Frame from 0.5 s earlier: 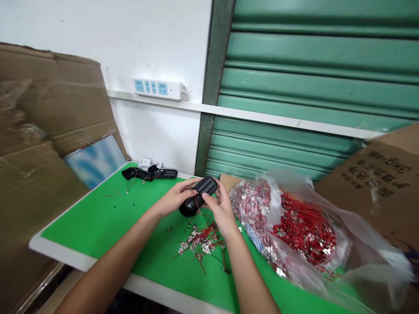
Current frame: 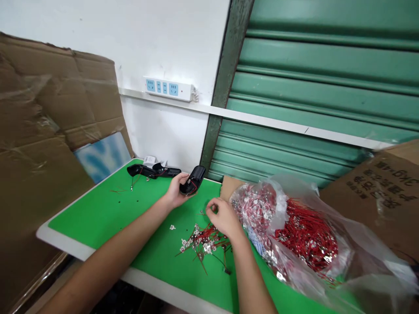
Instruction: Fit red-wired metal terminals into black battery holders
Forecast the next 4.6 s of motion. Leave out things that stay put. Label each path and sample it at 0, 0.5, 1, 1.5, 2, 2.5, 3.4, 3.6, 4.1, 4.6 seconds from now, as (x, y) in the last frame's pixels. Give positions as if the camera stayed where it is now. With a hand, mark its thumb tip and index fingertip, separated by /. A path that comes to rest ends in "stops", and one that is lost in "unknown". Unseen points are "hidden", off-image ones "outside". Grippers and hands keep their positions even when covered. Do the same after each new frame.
right hand: (210, 208)/(208, 209) (224, 203)/(221, 201) (215, 202)/(213, 203) (223, 204)/(226, 215) (214, 223)/(219, 232) (207, 206)/(210, 220) (230, 235)/(235, 242) (228, 236)/(230, 243) (217, 209)/(220, 213) (220, 191)/(218, 192)

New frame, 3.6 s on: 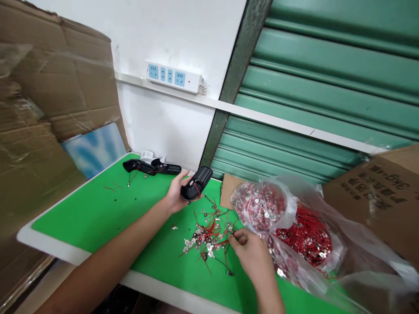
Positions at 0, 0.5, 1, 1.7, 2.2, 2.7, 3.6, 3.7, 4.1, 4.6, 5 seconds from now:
black battery holder: (197, 184) (197, 185) (194, 180) (197, 186) (203, 192) (206, 199) stops
red-wired metal terminal: hidden hidden hidden (238, 244) (217, 195) (215, 195) (211, 196) (211, 196) (211, 196) (208, 200) (208, 200)
left hand: (190, 172)/(200, 178) (189, 172)/(199, 178) (186, 171)/(196, 176) (192, 175)/(202, 179) (201, 190)/(202, 189) (204, 198)/(211, 192) (206, 197)/(211, 193) (205, 196)/(211, 193) (206, 195)/(212, 192) (205, 197)/(208, 189) (205, 198)/(209, 189)
right hand: (231, 235)/(232, 241) (223, 209)/(224, 212) (225, 191)/(222, 191) (238, 246)/(241, 256) (217, 188)/(218, 189) (215, 195)/(215, 194) (213, 197)/(210, 197) (213, 197)/(210, 197) (213, 197)/(210, 197) (211, 200)/(208, 200) (212, 200)/(210, 201)

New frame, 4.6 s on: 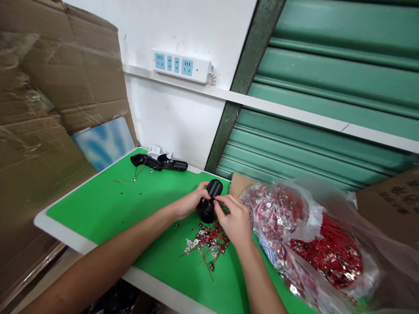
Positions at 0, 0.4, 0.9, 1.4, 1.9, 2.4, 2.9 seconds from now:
left hand: (210, 197)/(214, 188) (210, 198)/(215, 188) (210, 198)/(211, 184) (218, 196)/(216, 185) (220, 196)/(217, 185) (219, 196)/(216, 185) (216, 198)/(217, 184)
right hand: (217, 200)/(213, 199) (217, 200)/(215, 201) (217, 201)/(212, 198) (219, 199)/(225, 179) (219, 198)/(225, 179) (218, 197)/(224, 180) (220, 196)/(222, 181)

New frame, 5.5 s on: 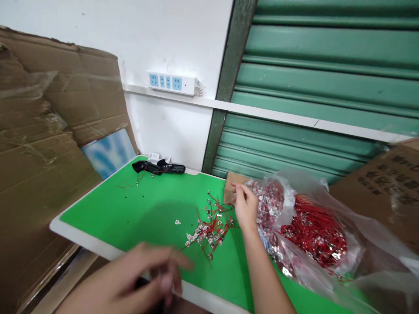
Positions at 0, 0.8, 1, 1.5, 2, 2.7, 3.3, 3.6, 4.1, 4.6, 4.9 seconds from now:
black battery holder: (172, 167) (172, 167) (172, 167) (176, 171) (183, 180) (194, 192) (206, 200) (205, 202) (205, 199) stops
left hand: (172, 277)/(188, 263) (207, 203)/(212, 198) (188, 180)/(192, 176) (179, 180)/(184, 170) (180, 194)/(190, 177) (191, 195)/(199, 186) (190, 173)/(202, 179) (205, 200)/(213, 191) (205, 199)/(208, 185) stops
right hand: (238, 185)/(231, 185) (214, 203)/(212, 203) (210, 202)/(212, 204) (212, 199)/(211, 199) (213, 196)/(210, 195) (204, 195)/(204, 195) (219, 189)/(215, 190) (217, 188)/(220, 188) (214, 191)/(216, 193) (209, 197)/(205, 191) (209, 198)/(210, 185)

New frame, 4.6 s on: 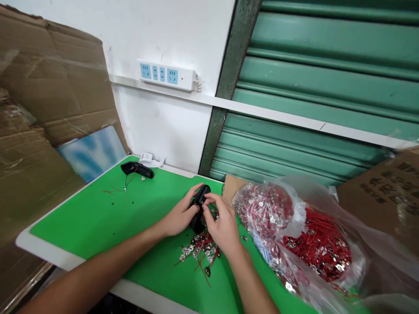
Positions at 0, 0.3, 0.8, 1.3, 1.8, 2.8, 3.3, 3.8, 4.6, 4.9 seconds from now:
black battery holder: (199, 208) (200, 208) (200, 209) (199, 207) (201, 208) (202, 209) (200, 211) (194, 202) (186, 189) (185, 186)
left hand: (198, 206)/(202, 185) (199, 207)/(204, 187) (199, 207)/(204, 188) (200, 208)/(203, 186) (200, 206)/(208, 188) (200, 207)/(207, 192) (202, 207)/(208, 192) (196, 194)/(202, 185) (186, 176)/(191, 176) (182, 176)/(193, 176)
right hand: (206, 205)/(202, 198) (206, 205)/(208, 192) (207, 206)/(208, 195) (204, 206)/(202, 199) (206, 204)/(214, 182) (201, 209)/(207, 187) (206, 205)/(207, 185) (217, 194)/(221, 183) (210, 207)/(210, 209) (206, 208)/(206, 211)

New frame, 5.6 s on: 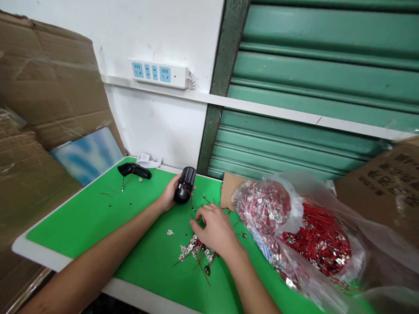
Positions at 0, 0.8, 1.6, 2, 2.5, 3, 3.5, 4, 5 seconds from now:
black battery holder: (185, 185) (185, 184) (187, 187) (198, 208) (198, 208) (199, 208) (199, 208) (196, 203) (197, 204)
red-wired metal terminal: hidden hidden (195, 233) (210, 197) (206, 200) (201, 203) (201, 204) (202, 207) (200, 213)
left hand: (181, 175)/(194, 177) (180, 174)/(193, 174) (186, 178)/(195, 175) (198, 205)/(207, 192) (197, 202)/(205, 191) (196, 199)/(201, 189) (196, 200)/(200, 187) (197, 201)/(201, 186) (202, 200)/(201, 190)
right hand: (193, 221)/(198, 223) (196, 234)/(191, 237) (194, 231)/(195, 231) (209, 198)/(209, 193) (207, 200)/(205, 200) (206, 202)/(200, 203) (206, 205)/(202, 201) (207, 203)/(204, 192) (202, 204)/(205, 185)

